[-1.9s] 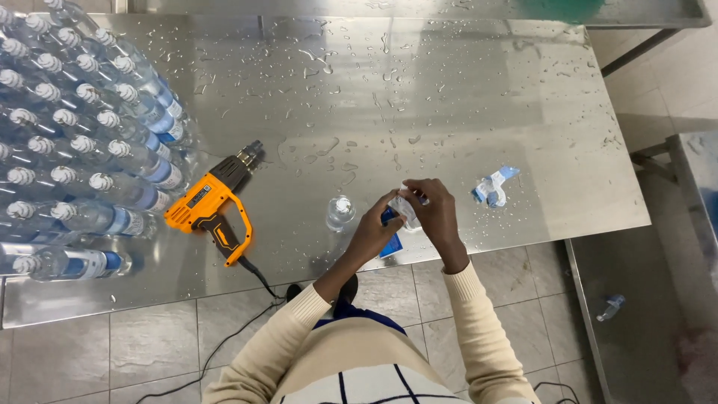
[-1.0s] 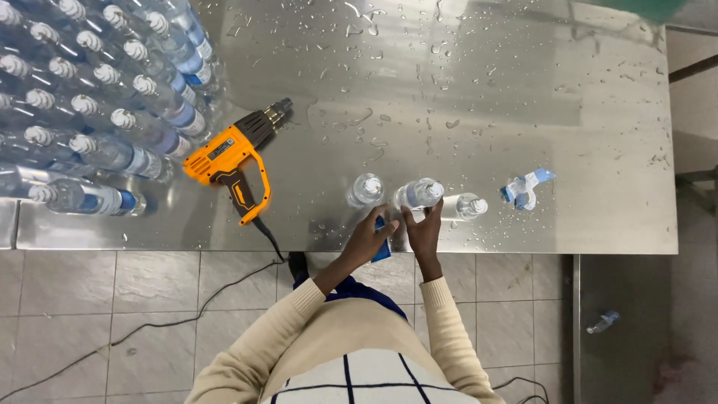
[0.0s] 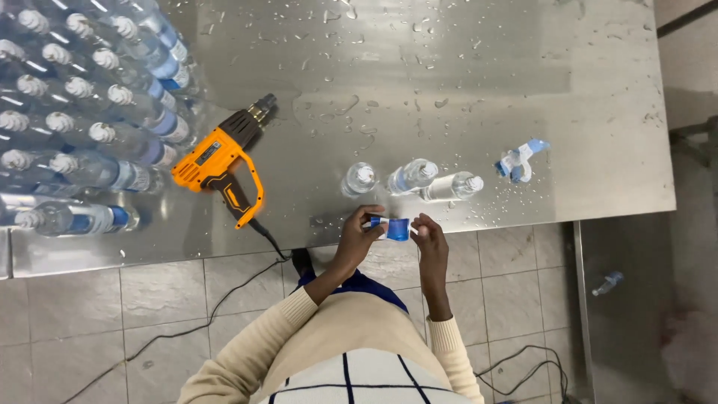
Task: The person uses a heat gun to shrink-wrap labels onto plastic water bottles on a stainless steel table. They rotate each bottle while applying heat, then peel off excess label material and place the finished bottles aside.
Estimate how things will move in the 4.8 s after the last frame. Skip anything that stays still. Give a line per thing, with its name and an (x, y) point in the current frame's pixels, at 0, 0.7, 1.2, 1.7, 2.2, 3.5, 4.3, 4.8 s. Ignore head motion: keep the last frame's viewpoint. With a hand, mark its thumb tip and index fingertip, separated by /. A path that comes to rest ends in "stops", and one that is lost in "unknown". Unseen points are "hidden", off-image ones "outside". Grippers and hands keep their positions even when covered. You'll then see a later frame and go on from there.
blue and white sleeve label: (394, 229) (456, 232) (477, 217) (488, 221) (480, 177) stops
left hand: (385, 224)/(382, 204) (448, 228)/(449, 215) (470, 220)/(461, 201) (485, 223)/(480, 194) (465, 185)/(460, 170) (476, 184)/(485, 170) (474, 188)/(494, 168) (476, 176)/(480, 170)
right hand: (420, 224)/(422, 214) (469, 239)/(462, 225) (481, 225)/(495, 211) (496, 215)/(488, 215) (489, 174)/(485, 182) (485, 162)/(479, 160) (481, 158)/(479, 155) (481, 169)/(475, 161)

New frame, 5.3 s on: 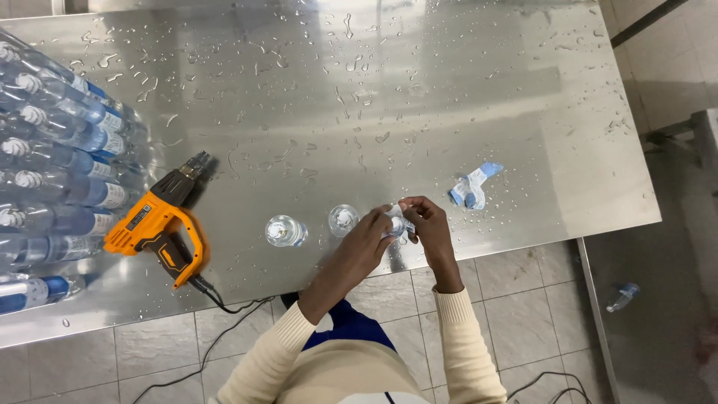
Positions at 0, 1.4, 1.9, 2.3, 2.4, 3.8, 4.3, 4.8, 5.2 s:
orange heat gun: (149, 218) (149, 218) (149, 218) (152, 218) (160, 214) (337, 359) (337, 360) (322, 362) (304, 369)
clear water bottle with white cap: (285, 231) (285, 231) (285, 231) (285, 231) (285, 231) (287, 235) (292, 235) (283, 226) (269, 221)
blue and white sleeve label: (396, 222) (379, 228) stops
left hand: (393, 238)/(390, 231) (313, 294)/(310, 273) (169, 289)/(150, 282) (95, 316)/(75, 304) (80, 340)/(64, 324) (289, 255)/(282, 216) (293, 263)/(281, 211) (292, 231)/(281, 202) (271, 230)/(262, 204)
right hand: (402, 205)/(400, 203) (365, 236)/(382, 209) (372, 264)/(405, 252) (153, 276)/(156, 245) (161, 263)/(162, 233) outside (313, 403)/outside (296, 399)/(302, 400) outside

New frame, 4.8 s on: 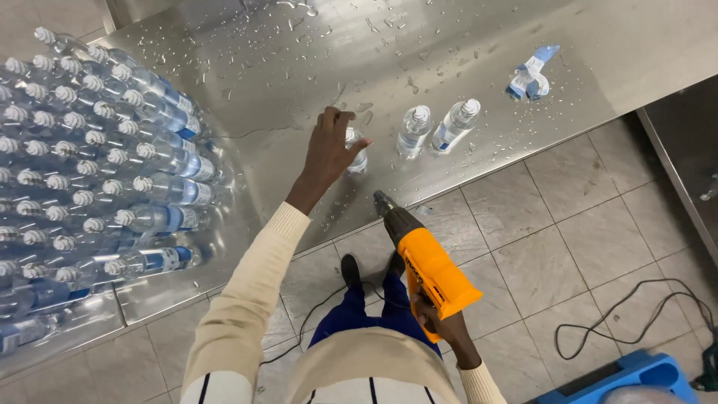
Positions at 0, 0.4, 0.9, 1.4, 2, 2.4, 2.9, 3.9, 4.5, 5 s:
orange heat gun: (427, 261) (415, 264) (420, 261) (433, 260) (462, 248) (453, 240) (456, 244) (429, 226) (390, 215) (420, 236)
clear water bottle with white cap: (356, 151) (342, 150) (304, 138) (196, 131) hidden hidden hidden hidden hidden hidden
clear water bottle with white cap: (414, 131) (414, 131) (414, 131) (414, 131) (416, 135) (411, 137) (399, 134) (344, 133) (241, 145) hidden
blue and white sleeve label: (409, 141) (409, 141) (409, 141) (409, 141) (412, 144) (407, 147) (396, 143) (350, 141) (251, 153) hidden
left hand: (370, 141)/(353, 117) (352, 144)/(337, 125) (290, 129)/(287, 121) (186, 122)/(175, 107) (424, 125)/(428, 114) (425, 121)/(415, 109) (401, 123)/(402, 111) (328, 121)/(335, 113) (223, 136)/(226, 124) (438, 125)/(459, 93)
right hand: (413, 295)/(419, 296) (391, 301)/(395, 300) (391, 297)/(400, 294) (404, 284)/(416, 285) (440, 276)/(441, 284) (440, 267)/(444, 279) (434, 270)/(439, 281) (411, 254)/(411, 265) (373, 245)/(379, 254) (418, 269)/(421, 276)

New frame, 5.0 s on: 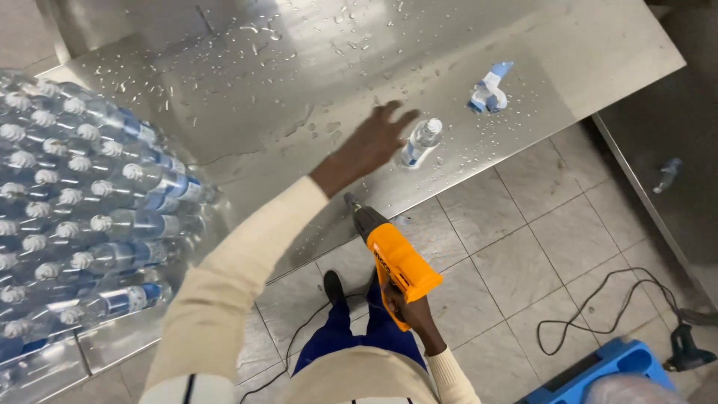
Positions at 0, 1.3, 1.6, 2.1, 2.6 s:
orange heat gun: (394, 252) (392, 236) (394, 229) (395, 231) (380, 222)
clear water bottle with white cap: (420, 143) (328, 138) (326, 139) (318, 132) (306, 135)
blue and white sleeve label: (413, 153) (330, 147) (328, 148) (321, 144) (310, 145)
left hand: (401, 143)/(418, 112) (329, 118)/(323, 103) (319, 122)/(326, 115) (316, 128)/(320, 107) (303, 127)/(306, 116)
right hand: (393, 285)/(397, 292) (377, 269)/(382, 284) (381, 261)/(380, 270) (379, 262)/(385, 278) (369, 255)/(375, 259)

